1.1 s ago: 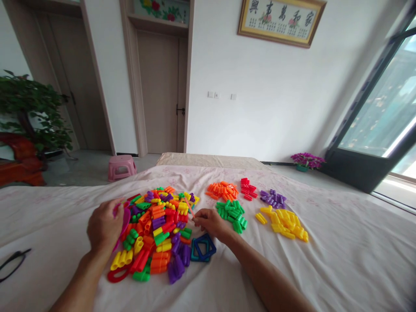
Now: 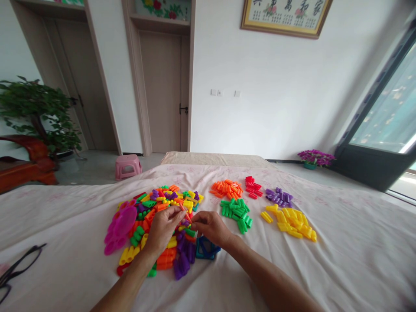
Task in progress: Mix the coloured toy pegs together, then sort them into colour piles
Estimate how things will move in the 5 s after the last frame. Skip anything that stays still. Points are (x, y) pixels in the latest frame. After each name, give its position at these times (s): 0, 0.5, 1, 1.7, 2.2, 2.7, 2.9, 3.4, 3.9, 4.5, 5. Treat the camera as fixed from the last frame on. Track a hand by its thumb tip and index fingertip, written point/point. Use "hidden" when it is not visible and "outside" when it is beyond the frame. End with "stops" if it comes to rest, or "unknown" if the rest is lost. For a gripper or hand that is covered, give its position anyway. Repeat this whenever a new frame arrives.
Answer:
orange plastic tweezers: (186, 215) (186, 215) (188, 215) (187, 214) (188, 213) (189, 211) (190, 210) (191, 214) (195, 210) (198, 209) (195, 213)
right hand: (191, 227)/(190, 228) (193, 226)/(191, 227) (193, 226)/(190, 226) (193, 223)/(193, 223) (193, 217)/(194, 219) (193, 220)/(193, 220) (194, 216)/(195, 219) (196, 215)/(198, 223) (199, 210)/(199, 217) (201, 209)/(199, 212) (196, 215)/(197, 209)

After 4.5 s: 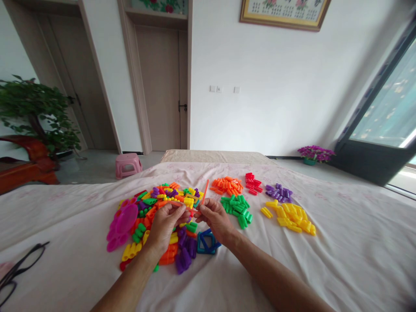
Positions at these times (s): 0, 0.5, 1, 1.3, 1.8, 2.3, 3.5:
orange plastic tweezers: (199, 205) (195, 209) (198, 207) (199, 206) (196, 211) (197, 217) (197, 208)
left hand: (186, 205)/(183, 207) (186, 211)/(187, 208) (188, 219)/(193, 215) (188, 220)/(192, 217) (185, 220)/(193, 216) (186, 222)/(194, 217) (188, 209)/(186, 209)
right hand: (201, 206)/(200, 208) (197, 212)/(198, 206) (207, 203)/(199, 202) (208, 202)/(201, 202) (200, 210)/(196, 203) (198, 217)/(190, 207) (196, 213)/(196, 219)

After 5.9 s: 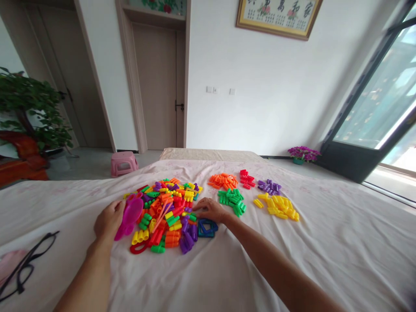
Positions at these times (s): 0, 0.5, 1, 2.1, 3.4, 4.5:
green toy peg: hidden hidden hidden hidden (198, 208) (219, 190)
purple toy peg block: hidden hidden hidden (192, 216) (204, 241) (204, 241)
left hand: (124, 200)/(123, 203) (124, 202)/(125, 203) (124, 202)/(125, 204) (123, 200)/(124, 197) (125, 200)/(129, 197) (171, 197)/(171, 189)
right hand: (195, 216)/(193, 210) (197, 212)/(195, 211) (198, 211)/(198, 210) (195, 221)/(193, 214) (199, 212)/(194, 203) (220, 191)/(219, 189)

